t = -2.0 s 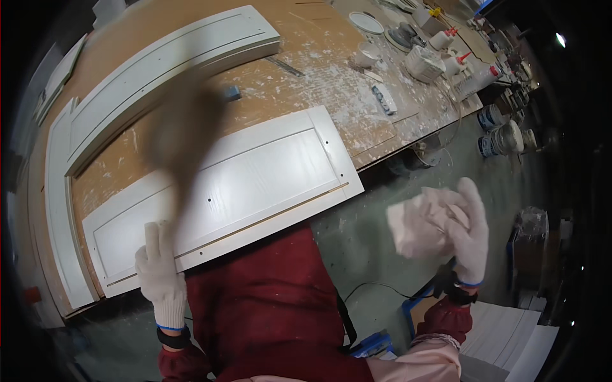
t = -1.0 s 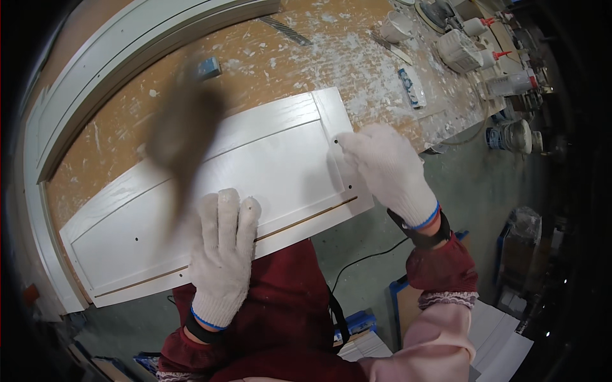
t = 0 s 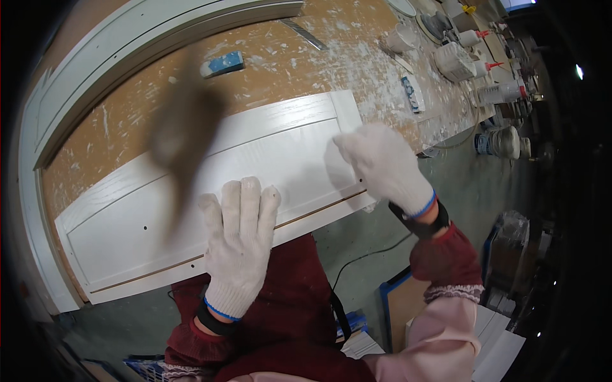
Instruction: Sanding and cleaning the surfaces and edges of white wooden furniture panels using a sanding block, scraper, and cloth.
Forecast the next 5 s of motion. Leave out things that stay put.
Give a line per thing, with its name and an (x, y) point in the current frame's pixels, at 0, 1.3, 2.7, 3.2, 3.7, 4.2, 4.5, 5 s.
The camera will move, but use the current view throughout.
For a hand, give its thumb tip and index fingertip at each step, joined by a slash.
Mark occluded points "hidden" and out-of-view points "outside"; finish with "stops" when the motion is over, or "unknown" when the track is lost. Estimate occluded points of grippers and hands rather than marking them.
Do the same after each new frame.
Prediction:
white wooden panel: (220, 194) (209, 194) (206, 190) (206, 192) (208, 190) (208, 184) stops
off-white cloth: (365, 196) (359, 230) (370, 153) (384, 142) (391, 229) (281, 269) (295, 246) (274, 241)
left hand: (247, 217)/(261, 191) (254, 213)/(263, 186) (185, 249)/(175, 226) (186, 246)/(178, 226) (180, 247)/(176, 226) (185, 240)/(182, 216) (186, 231)/(184, 211) (191, 234)/(188, 211)
right hand: (351, 152)/(344, 146) (365, 241)/(365, 236) (336, 103)/(334, 92) (348, 54)/(343, 45) (405, 204)/(408, 195) (277, 248)/(264, 230) (304, 213)/(301, 198) (288, 216)/(283, 202)

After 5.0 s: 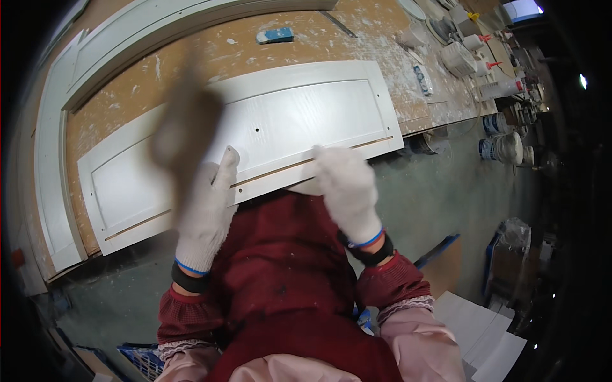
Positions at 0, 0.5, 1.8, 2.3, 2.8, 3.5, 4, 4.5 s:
white wooden panel: (244, 137) (240, 139) (239, 140) (244, 137) (253, 132) stops
off-white cloth: (308, 186) (308, 187) (307, 190) (345, 191) (345, 179) (322, 183) (356, 176) (322, 183)
left hand: (222, 183)/(225, 157) (227, 180)/(230, 150) (229, 181)/(226, 147) (225, 188)/(231, 147) (215, 181)/(221, 148) (212, 190)/(217, 148) (215, 178)/(226, 148) (214, 183)/(223, 150)
right hand: (323, 163)/(320, 150) (323, 169)/(327, 149) (329, 166)/(329, 155) (357, 164)/(362, 155) (360, 156)/(358, 147) (342, 165)/(340, 162) (364, 158)/(364, 150) (335, 168)/(336, 160)

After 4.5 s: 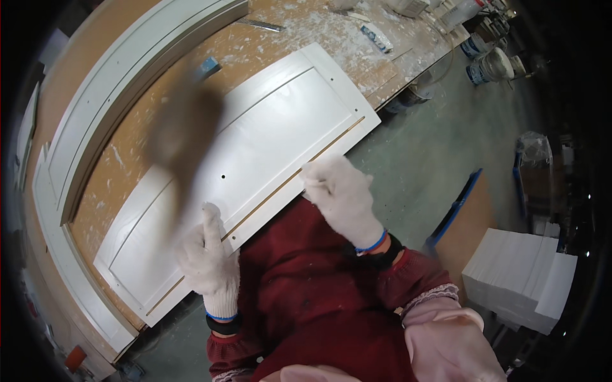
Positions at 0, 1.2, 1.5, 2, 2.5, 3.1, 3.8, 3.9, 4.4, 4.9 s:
white wooden panel: (231, 170) (207, 192) (203, 194) (186, 213) (190, 206) (203, 167) (206, 149) (214, 153) (227, 162) (234, 162)
off-white cloth: (311, 194) (301, 113) (150, 243) (298, 184) (295, 73) (414, 180) (385, 182) (379, 177) (393, 149) (289, 114)
left hand: (215, 230)/(205, 203) (196, 279)/(154, 266) (194, 273)/(154, 265) (198, 275)/(157, 266) (202, 270)/(165, 255) (154, 244)/(126, 216) (131, 177)/(132, 178) (141, 181)/(142, 180) (220, 253)/(183, 204) (206, 243)/(189, 222)
right hand: (318, 174)/(316, 164) (288, 163)/(284, 133) (185, 277)/(158, 265) (235, 187)/(226, 169) (296, 104)/(290, 85) (464, 150)/(452, 116) (412, 150)/(392, 131) (400, 150)/(380, 131) (418, 106)/(417, 85) (304, 150)/(293, 136)

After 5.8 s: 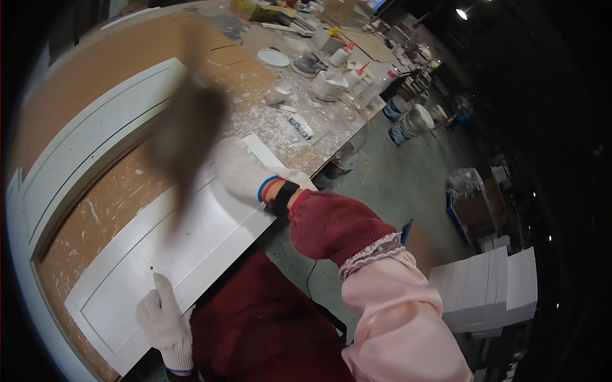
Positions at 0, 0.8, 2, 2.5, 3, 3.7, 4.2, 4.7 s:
white wooden panel: (182, 244) (181, 242) (155, 268) (119, 239) (134, 252) (172, 248) (182, 246) (185, 257)
off-white cloth: (296, 179) (274, 167) (146, 253) (113, 278) (136, 291) (238, 210) (155, 84) (139, 122)
left hand: (179, 301)/(159, 276) (177, 295)/(164, 274) (197, 285)/(187, 274) (204, 285)/(193, 275) (194, 294)/(191, 294) (182, 330)/(157, 317) (211, 281)/(197, 261) (213, 293)/(200, 275)
right hand: (226, 164)/(224, 164) (256, 166)/(254, 158) (88, 281)/(89, 277) (129, 354)/(127, 358) (145, 321)/(144, 315) (246, 245)/(229, 238) (142, 96)/(138, 51) (228, 117)/(228, 106)

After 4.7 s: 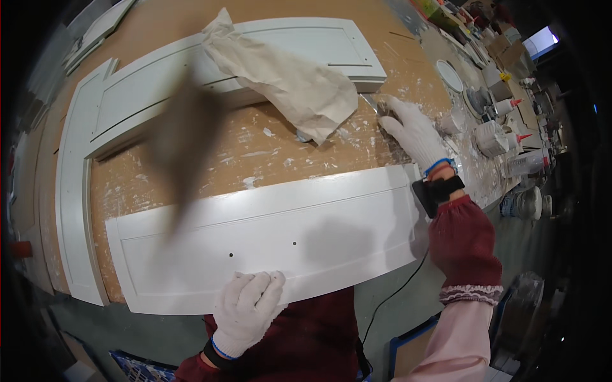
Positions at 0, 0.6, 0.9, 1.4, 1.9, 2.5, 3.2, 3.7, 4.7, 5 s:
white wooden panel: (268, 244) (264, 244) (257, 240) (254, 236) (262, 231) (274, 216) (269, 199) (269, 199) (246, 213) (246, 200)
thin metal scraper blade: (372, 103) (373, 121) (330, 157) (304, 173) (379, 156) (425, 259) (242, 247) (119, 217) (119, 292) (133, 311)
left hand: (277, 295)/(275, 277) (279, 297)/(278, 275) (259, 305)/(252, 281) (241, 304)/(223, 283) (241, 302)/(224, 278) (252, 294)/(231, 268) (139, 335)/(119, 329) (203, 330)/(187, 326) (264, 318)/(265, 306) (256, 303)/(256, 290)
right hand: (387, 118)/(389, 105) (381, 133)/(390, 136) (346, 167)/(350, 163) (318, 176)/(324, 172) (392, 157)/(395, 154) (421, 259)/(422, 247) (151, 305)/(152, 303) (140, 210)/(145, 203) (151, 279)/(147, 273) (165, 290)/(158, 289)

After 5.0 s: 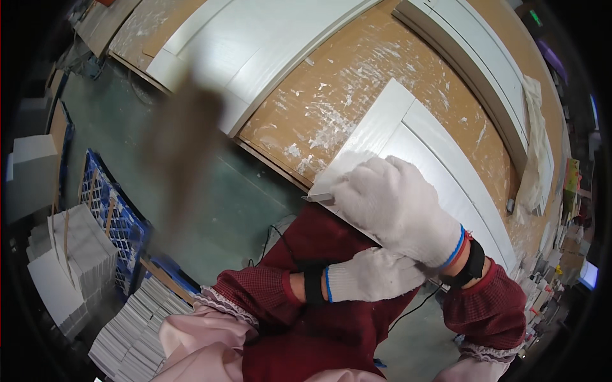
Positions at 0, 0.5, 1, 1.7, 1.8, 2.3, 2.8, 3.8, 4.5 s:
white wooden panel: (430, 186) (431, 175) (432, 192) (443, 223) (444, 225) (423, 220) (431, 210) (424, 201) (421, 201)
thin metal scraper blade: (320, 199) hidden hidden (471, 280) (476, 291) (459, 274) (457, 247) (442, 171) (417, 141)
left hand: (410, 276)/(423, 268) (414, 270)/(431, 255) (400, 278)/(415, 268) (361, 265)/(372, 246) (360, 251)/(370, 219) (332, 224)/(336, 154) (342, 227)/(330, 152) (392, 257)/(414, 228) (398, 244)/(416, 231)
right hand: (355, 201)/(346, 191) (364, 197)/(358, 187) (395, 266)/(388, 246) (466, 294)/(473, 280) (476, 303)/(482, 291) (455, 286)/(459, 276) (387, 226)/(383, 212) (451, 189)/(448, 177) (426, 160)/(427, 154)

